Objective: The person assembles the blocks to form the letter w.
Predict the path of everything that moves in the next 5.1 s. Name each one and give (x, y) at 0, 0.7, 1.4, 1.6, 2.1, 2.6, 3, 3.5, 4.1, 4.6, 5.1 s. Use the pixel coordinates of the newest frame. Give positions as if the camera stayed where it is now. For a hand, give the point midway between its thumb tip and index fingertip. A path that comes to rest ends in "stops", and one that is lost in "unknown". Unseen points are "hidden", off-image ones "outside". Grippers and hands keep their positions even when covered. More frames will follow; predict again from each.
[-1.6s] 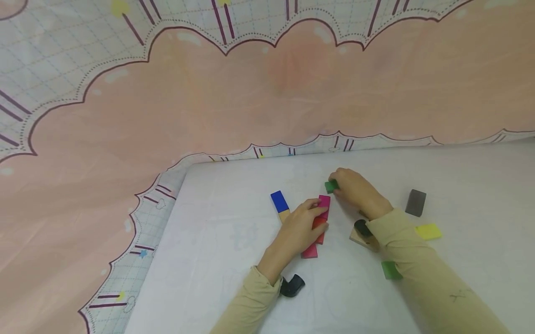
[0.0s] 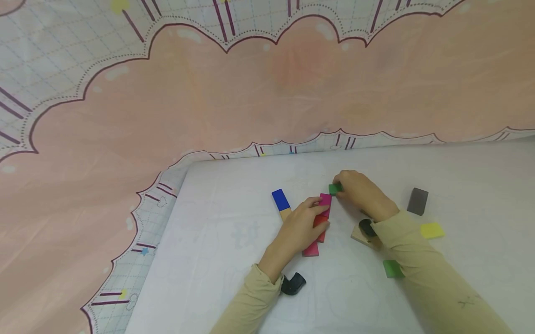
right hand: (331, 190) (330, 190) (330, 189) (332, 189) (336, 191) (344, 195) (350, 198) (357, 199) (357, 204) stops

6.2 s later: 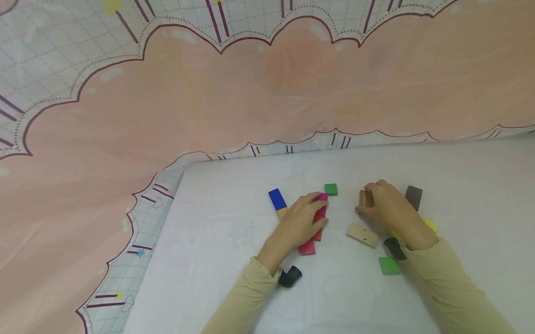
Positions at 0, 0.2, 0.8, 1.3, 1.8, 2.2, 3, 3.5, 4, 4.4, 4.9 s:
brown striped wooden block: (366, 201) (366, 202) (363, 201) (360, 202) (356, 203) (352, 203) (349, 203) stops
right hand: (355, 201) (355, 201) (352, 202) (350, 203) (346, 204) (343, 205) (338, 204) stops

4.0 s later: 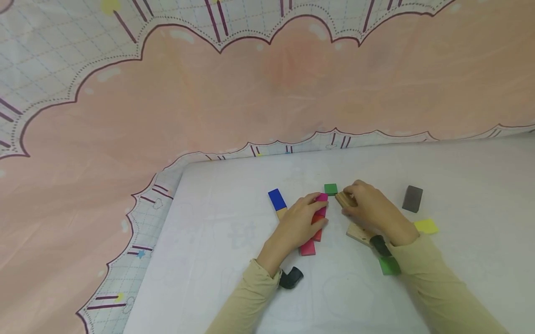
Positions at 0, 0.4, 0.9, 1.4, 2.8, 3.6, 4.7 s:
pale wooden block with holes: (360, 235) (360, 235) (360, 235) (360, 235) (359, 232) (359, 231) (360, 224)
left hand: (322, 212) (322, 212) (323, 211) (329, 212) (324, 225) stops
right hand: (336, 202) (337, 202) (338, 202) (344, 208) (351, 234) (352, 232) (353, 226)

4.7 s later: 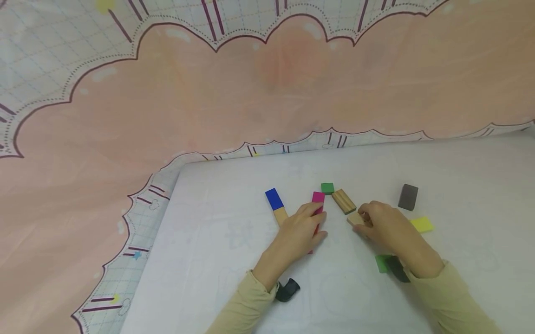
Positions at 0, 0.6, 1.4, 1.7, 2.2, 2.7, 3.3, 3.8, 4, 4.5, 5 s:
left hand: (320, 225) (320, 225) (321, 224) (321, 224) (321, 224) (331, 227) (347, 239) (356, 232) (359, 231) (362, 234) (364, 229)
right hand: (350, 224) (350, 223) (350, 221) (350, 221) (349, 218) (354, 218) (365, 230) (370, 243) (374, 249) (378, 256) (377, 261)

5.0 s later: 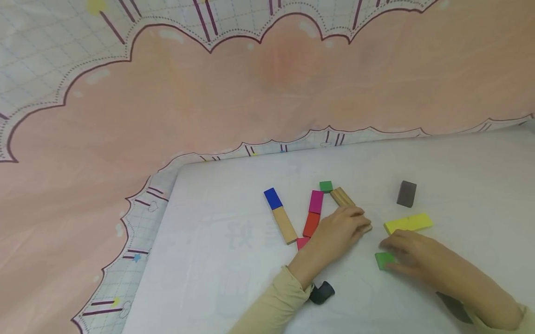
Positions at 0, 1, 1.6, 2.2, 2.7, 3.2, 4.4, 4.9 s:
light green square block: (385, 261) (381, 246) (378, 241) (377, 238) stops
long yellow block: (409, 224) (409, 224) (409, 224) (409, 224) (409, 224) (409, 224) (409, 224) (395, 223)
right hand: (376, 259) (372, 249) (370, 243) (370, 240) (371, 237) (370, 236) (386, 227) (394, 225)

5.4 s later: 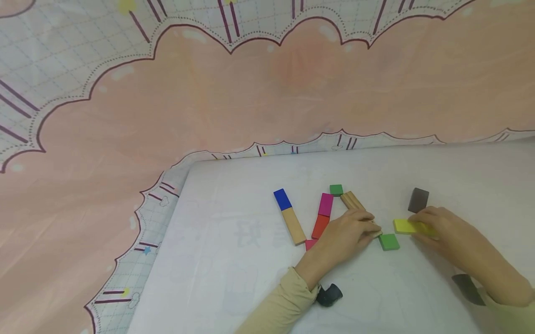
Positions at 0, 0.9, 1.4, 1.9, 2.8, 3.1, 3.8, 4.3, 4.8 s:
long yellow block: (416, 227) (412, 222) (408, 216) (407, 213) (407, 213) (406, 213) stops
dark grey block: (419, 199) (419, 199) (420, 195) (421, 192) (424, 188) stops
right hand: (407, 231) (406, 224) (403, 219) (400, 215) (394, 204) (393, 202) (393, 204) (389, 216) (389, 217)

